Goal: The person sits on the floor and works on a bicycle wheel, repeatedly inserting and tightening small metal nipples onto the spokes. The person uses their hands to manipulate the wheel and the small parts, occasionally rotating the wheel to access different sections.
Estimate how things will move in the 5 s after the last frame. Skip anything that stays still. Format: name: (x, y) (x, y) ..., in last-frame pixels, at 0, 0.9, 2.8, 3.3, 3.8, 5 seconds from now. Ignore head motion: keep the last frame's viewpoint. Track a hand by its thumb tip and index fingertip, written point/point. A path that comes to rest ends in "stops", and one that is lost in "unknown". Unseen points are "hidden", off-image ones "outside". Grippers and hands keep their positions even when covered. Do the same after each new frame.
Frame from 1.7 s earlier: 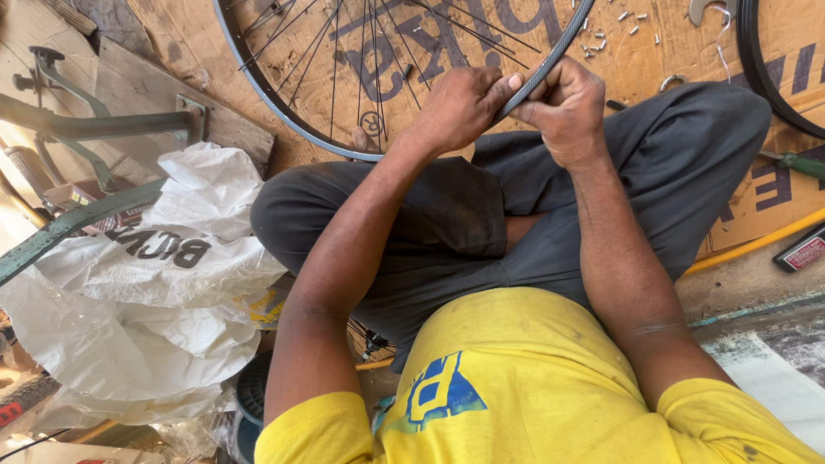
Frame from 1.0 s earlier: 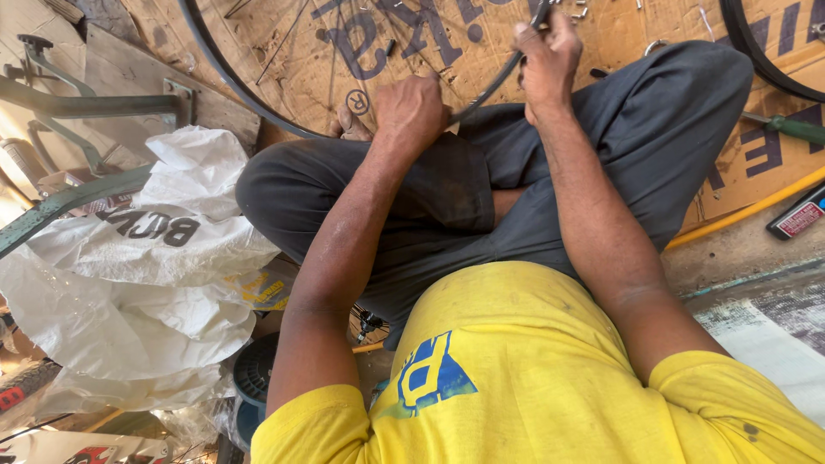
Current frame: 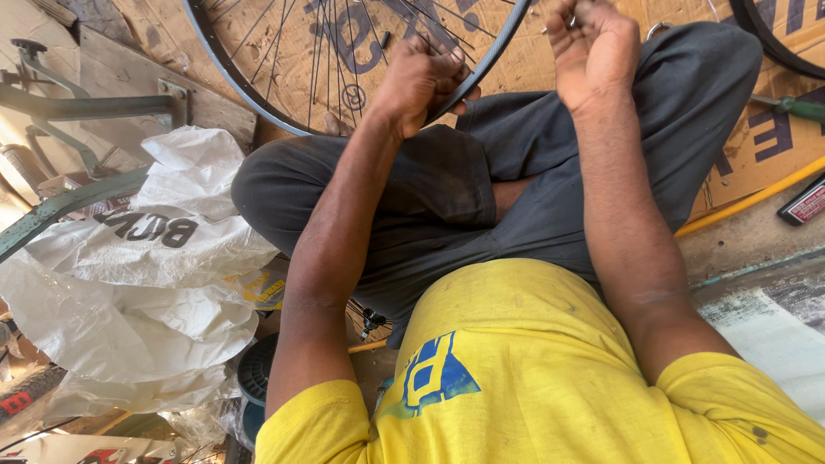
spoked bicycle wheel: (355, 39) (347, 21) outside outside outside (381, 31)
right hand: (576, 6)/outside outside (451, 15)/(448, 0) (453, 20)/(455, 14) (447, 37)/(454, 35) outside

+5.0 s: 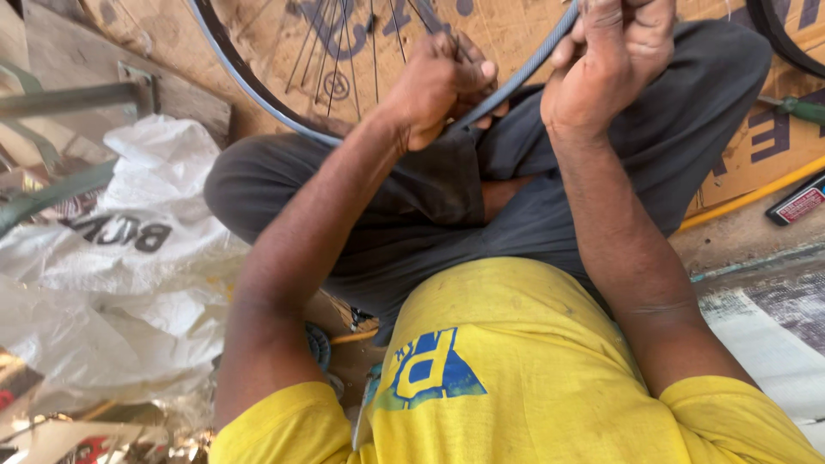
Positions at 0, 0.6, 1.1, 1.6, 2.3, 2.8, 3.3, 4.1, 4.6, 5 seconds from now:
spoked bicycle wheel: (374, 39) (358, 30) (353, 42) (352, 44) (355, 50) (360, 50) (363, 43) (362, 42) (364, 47) (365, 50)
left hand: (489, 61)/(485, 73) (485, 32)/(476, 34) (485, 31)/(476, 43) (480, 39)/(475, 54) (478, 37)/(471, 48) (483, 41)/(469, 50) (476, 34)/(458, 55) (494, 57)/(471, 76) (479, 70)/(468, 83) (486, 68)/(468, 85)
right hand: outside/(597, 4) (523, 90)/(529, 84) (497, 87)/(507, 92) (489, 89)/(499, 96) (498, 87)/(510, 89) (494, 81)/(521, 70) (484, 95)/(510, 75) (477, 100)/(504, 71) (478, 101)/(505, 81) (478, 96)/(503, 82)

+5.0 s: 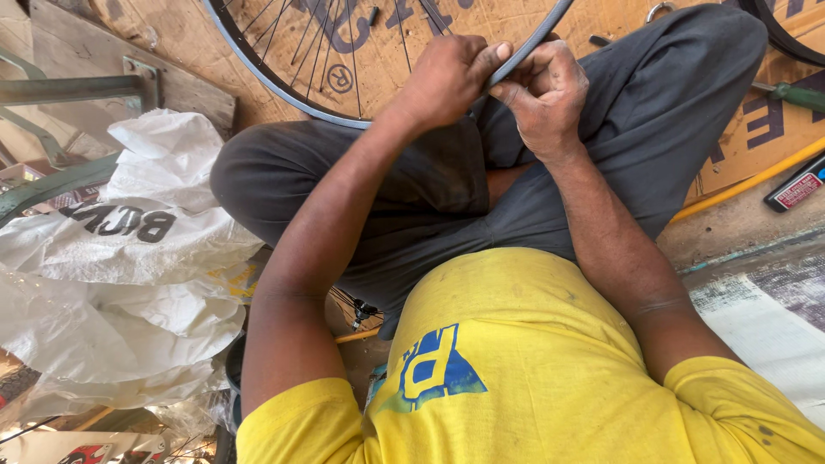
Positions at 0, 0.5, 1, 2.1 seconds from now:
spoked bicycle wheel: (380, 32) (381, 38) (364, 42) (354, 35)
left hand: (501, 51)/(482, 70) (495, 52)/(484, 66) outside/(432, 12) (407, 19)/(403, 10)
right hand: (493, 79)/(519, 64) (497, 75)/(522, 66) (528, 58)/(534, 44) (433, 4)/outside

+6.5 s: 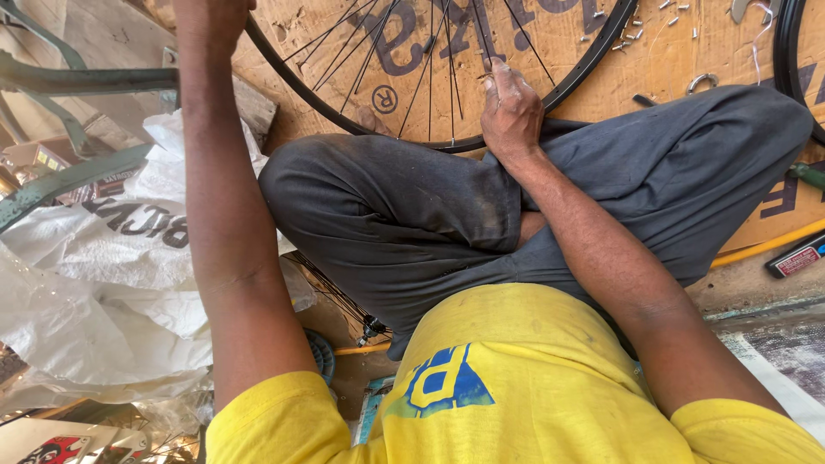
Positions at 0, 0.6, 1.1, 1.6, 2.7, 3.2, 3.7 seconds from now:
spoked bicycle wheel: (432, 32) (429, 28) (433, 29) (432, 42) (425, 59) (403, 42) (380, 8)
right hand: (489, 82)/(496, 60) (489, 80)/(495, 57) (490, 78)/(493, 57) (490, 76)/(493, 54) (487, 79)/(490, 60) (489, 57)/(488, 47) outside/(493, 1)

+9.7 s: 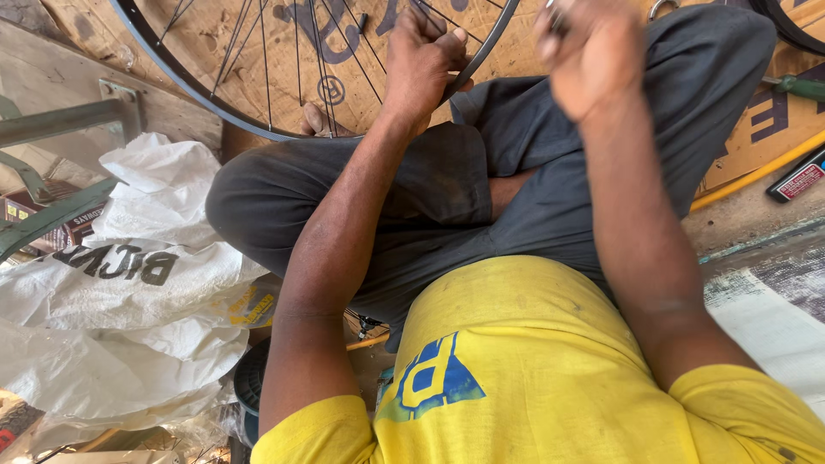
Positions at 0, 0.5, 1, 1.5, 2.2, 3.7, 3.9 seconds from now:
small metal spoke nipples: hidden (475, 78) hidden hidden (499, 70) (505, 61) (508, 59)
left hand: (459, 29)/(448, 35) (463, 35)/(447, 37) (459, 35)/(447, 40) (456, 39)/(446, 44) (461, 42)/(440, 46) (472, 37)/(455, 49) (474, 36)/(453, 50)

